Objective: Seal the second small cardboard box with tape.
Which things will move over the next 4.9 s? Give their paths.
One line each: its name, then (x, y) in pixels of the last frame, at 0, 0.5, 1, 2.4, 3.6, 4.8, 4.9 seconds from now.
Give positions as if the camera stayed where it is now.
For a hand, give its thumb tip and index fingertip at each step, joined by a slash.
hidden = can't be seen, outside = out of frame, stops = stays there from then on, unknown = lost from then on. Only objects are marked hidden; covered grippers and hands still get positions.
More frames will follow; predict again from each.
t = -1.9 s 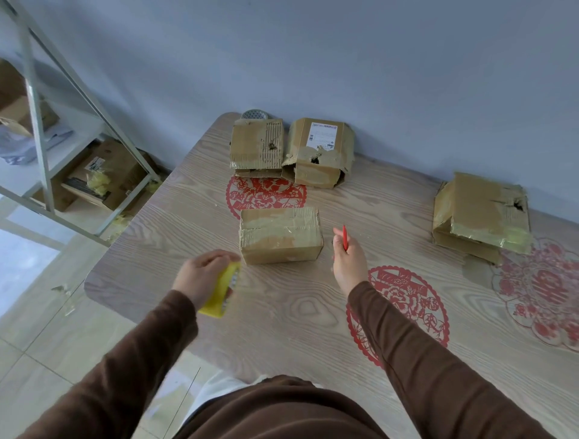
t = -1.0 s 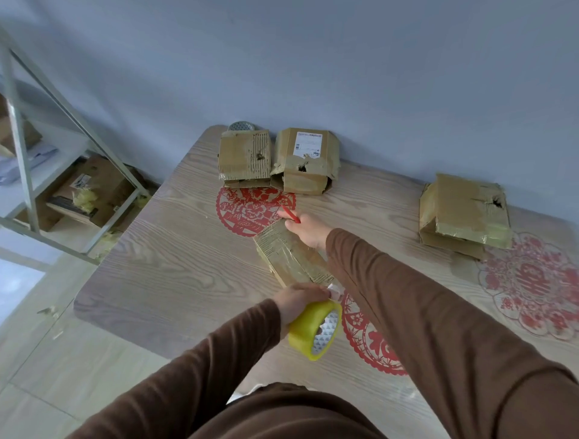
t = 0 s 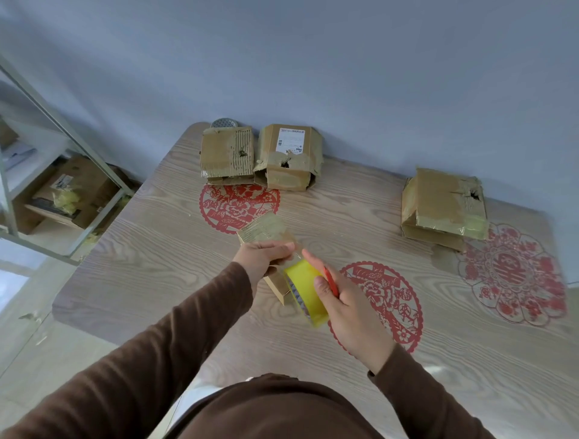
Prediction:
yellow tape roll: (308, 291) (325, 327) (335, 331) (292, 240) (318, 327) (280, 264) (295, 279)
red utility knife: (331, 281) (335, 300) (331, 298) (308, 211) (314, 316) (308, 264) (323, 266)
small taped cardboard box: (272, 254) (272, 254) (272, 254) (271, 255) (281, 246) (265, 263) (265, 262)
left hand: (293, 248)/(294, 250) (263, 200)/(260, 204) (259, 205)/(254, 208) (261, 227)/(261, 222) (285, 270)/(289, 222) (267, 277)/(258, 222) (267, 278)/(258, 223)
right hand: (314, 278)/(304, 250) (320, 295)/(309, 277) (321, 294)/(312, 278) (293, 210)/(284, 199) (307, 315)/(306, 272) (293, 265)/(290, 258) (305, 265)/(299, 250)

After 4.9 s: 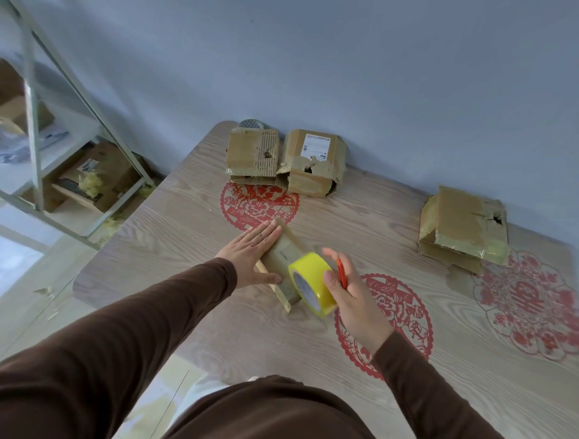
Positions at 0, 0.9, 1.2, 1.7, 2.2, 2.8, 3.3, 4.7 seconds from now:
yellow tape roll: (313, 283) (326, 337) (321, 336) (290, 318) (283, 316) (287, 313) (274, 317) (244, 324)
red utility knife: (342, 273) (327, 317) (328, 326) (310, 311) (314, 298) (297, 284) (298, 272) (273, 290)
small taped cardboard box: (282, 263) (286, 262) (286, 263) (289, 240) stops
left hand: (282, 279)/(278, 224) (297, 308)/(301, 251) (311, 316)/(304, 255) (274, 273)/(290, 229) (285, 295)/(286, 290) (284, 283)/(286, 289) (279, 286)/(282, 291) (243, 290)/(254, 289)
right hand: (325, 271)/(319, 255) (316, 315)/(310, 296) (313, 321)/(308, 297) (293, 314)/(294, 288) (300, 294)/(316, 295) (303, 277)/(310, 286) (304, 273)/(293, 256) (259, 282)/(257, 281)

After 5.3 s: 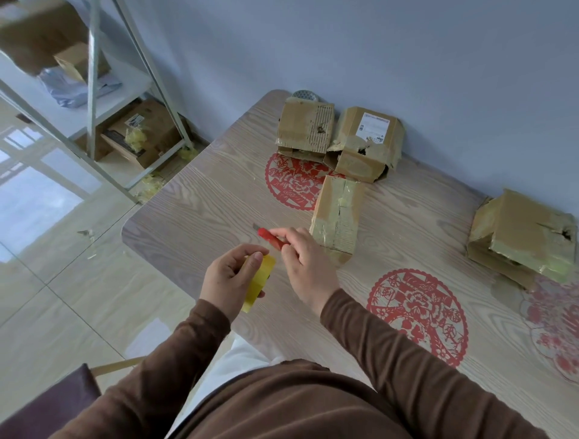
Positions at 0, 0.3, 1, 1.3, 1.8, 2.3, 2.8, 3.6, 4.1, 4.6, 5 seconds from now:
yellow tape roll: (258, 281) (247, 282) (234, 246) (243, 251) stops
red utility knife: (271, 239) (250, 242) (264, 256) (266, 253) (269, 248) stops
small taped cardboard box: (337, 219) (337, 219) (337, 219) (337, 219) (338, 217) (335, 237) (349, 255) (348, 258) (343, 272) (342, 272) (353, 260)
left hand: (259, 254)/(268, 255) (245, 252)/(254, 253) (263, 252)/(244, 216) (305, 254)/(295, 223) (322, 254)/(321, 223) (348, 288)/(345, 255) (342, 268)/(342, 229) (316, 233)/(309, 230) (320, 263)/(305, 230) (340, 252)/(311, 231) (330, 263)/(323, 231)
right hand: (286, 241)/(274, 230) (257, 244)/(254, 238) (277, 277)/(271, 273) (346, 264)/(360, 253) (327, 256)/(344, 240) (382, 260)/(365, 241) (364, 266)/(371, 232) (392, 239)/(390, 237) (371, 278)/(401, 260) (364, 259)/(384, 254) (373, 275)/(390, 263)

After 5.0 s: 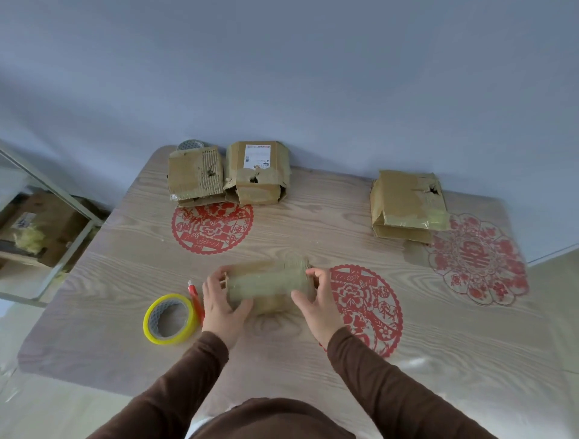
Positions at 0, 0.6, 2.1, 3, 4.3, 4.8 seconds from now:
small taped cardboard box: (269, 285) (267, 282) (286, 297) (325, 320) outside outside
left hand: (251, 296)/(233, 268) (268, 303)/(261, 264) (275, 312)/(256, 315) (316, 342)/(302, 315) outside outside
right hand: (291, 290)/(304, 272) (276, 301)/(275, 264) (298, 261)/(308, 235) (333, 348)/(350, 334) outside outside

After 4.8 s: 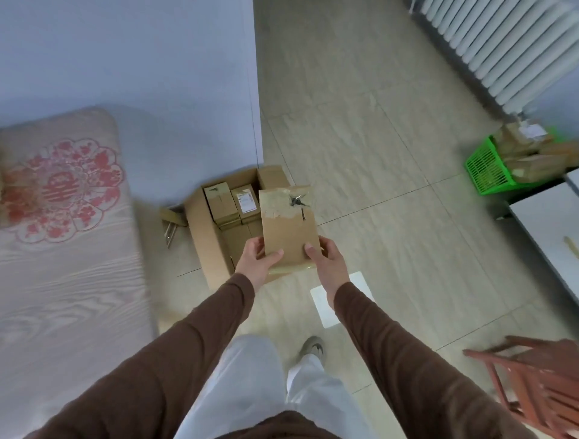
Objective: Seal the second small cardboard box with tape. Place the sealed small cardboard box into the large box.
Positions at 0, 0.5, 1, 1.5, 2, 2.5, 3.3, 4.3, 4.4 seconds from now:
small taped cardboard box: (289, 226) (273, 192) (252, 187) (244, 193) (245, 191) (245, 191) (245, 191) hidden hidden
left hand: (283, 251)/(268, 241) (270, 210)/(252, 209) (256, 202)/(252, 209) (248, 208)/(246, 215) (251, 209)/(248, 213) (217, 165)/(214, 166) outside outside outside
right hand: (306, 246)/(310, 238) (283, 204)/(286, 201) (263, 193)/(266, 190) (258, 201)/(260, 196) (257, 197)/(260, 189) (233, 156)/(227, 152) outside outside outside

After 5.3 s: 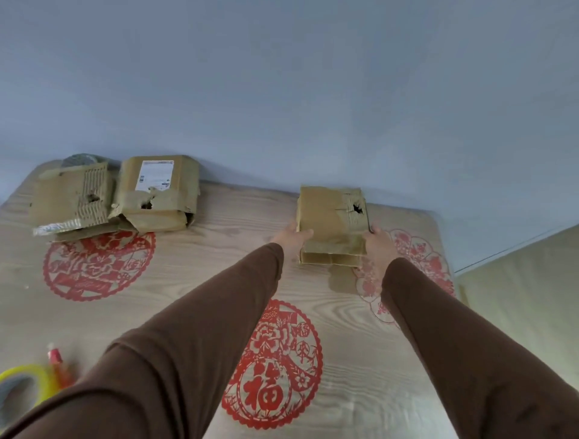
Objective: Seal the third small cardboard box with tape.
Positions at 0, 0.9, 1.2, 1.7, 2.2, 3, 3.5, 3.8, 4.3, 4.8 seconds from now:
small cardboard box with torn hole: (332, 225) (183, 350) (181, 350) (188, 366) (181, 364) (180, 362) (178, 362) (179, 364) (179, 365) (182, 357)
left hand: (313, 230)/(297, 222) (136, 400)/(124, 359) (126, 362)/(101, 319) (154, 379)/(154, 356) (152, 384)/(133, 342) (157, 345)/(149, 331) (133, 336)/(148, 325) (137, 340)/(142, 324) (146, 336)/(149, 336) (159, 326)/(149, 331)
right hand: (368, 233)/(370, 222) (207, 368)/(221, 340) (220, 371)/(246, 340) (193, 348)/(244, 330) (185, 354)/(215, 331) (168, 343)/(214, 325) (173, 343)/(209, 327) (166, 341)/(209, 322) (163, 337)/(205, 321) (164, 325)/(204, 318)

